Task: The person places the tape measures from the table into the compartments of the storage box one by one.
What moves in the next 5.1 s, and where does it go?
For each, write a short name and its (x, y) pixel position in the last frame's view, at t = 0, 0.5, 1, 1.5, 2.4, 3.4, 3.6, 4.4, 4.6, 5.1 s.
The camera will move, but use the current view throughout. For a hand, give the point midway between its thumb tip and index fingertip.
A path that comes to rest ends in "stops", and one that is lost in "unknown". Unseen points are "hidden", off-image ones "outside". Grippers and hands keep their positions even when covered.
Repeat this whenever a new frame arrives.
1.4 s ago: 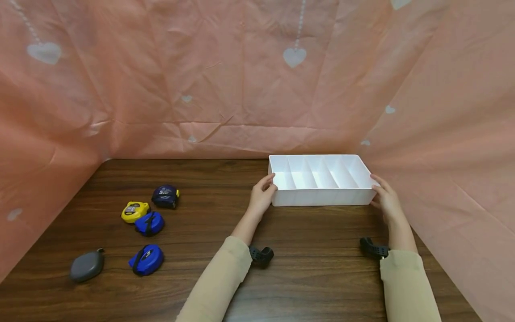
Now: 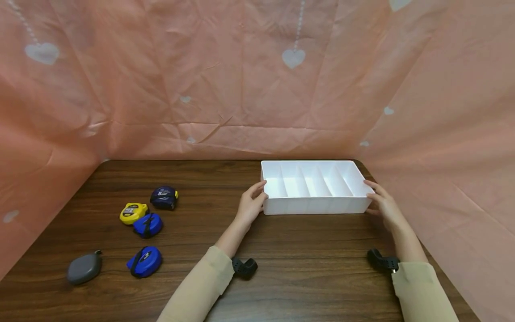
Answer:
white compartment storage box: (314, 187) (310, 189) (306, 191) (301, 194) (290, 198) (276, 204) stops
left hand: (271, 187) (267, 190) (261, 193) (255, 196) (242, 201) (227, 205) stops
right hand: (369, 184) (366, 187) (366, 190) (359, 193) (350, 197) (338, 201) stops

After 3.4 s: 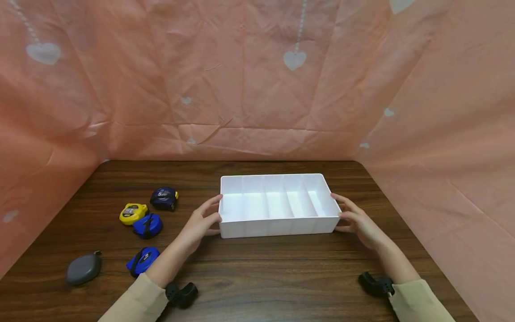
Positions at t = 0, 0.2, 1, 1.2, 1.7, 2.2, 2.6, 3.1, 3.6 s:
left hand: (227, 206) (227, 207) (225, 207) (225, 207) (225, 206) (222, 206) (217, 203) (210, 197) (203, 190)

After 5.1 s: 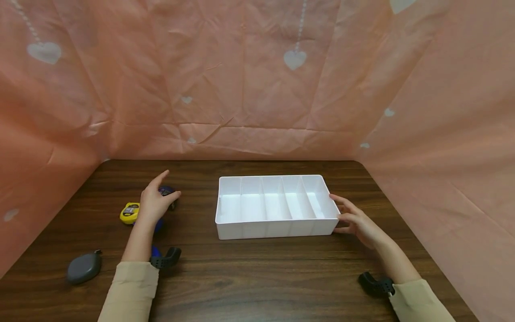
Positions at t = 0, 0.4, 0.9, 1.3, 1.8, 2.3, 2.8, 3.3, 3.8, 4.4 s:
left hand: (178, 180) (177, 183) (177, 188) (176, 190) (175, 193) (175, 194) (176, 195) (177, 196) (179, 194) (181, 192)

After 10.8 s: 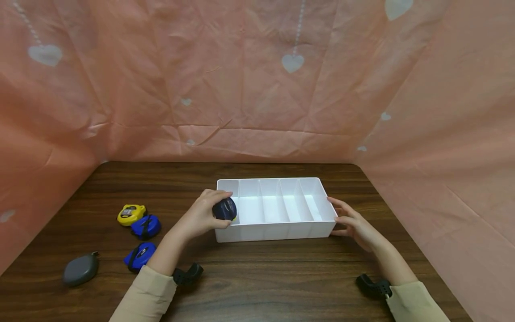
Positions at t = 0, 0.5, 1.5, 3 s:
left hand: (236, 208) (239, 210) (237, 216) (220, 207)

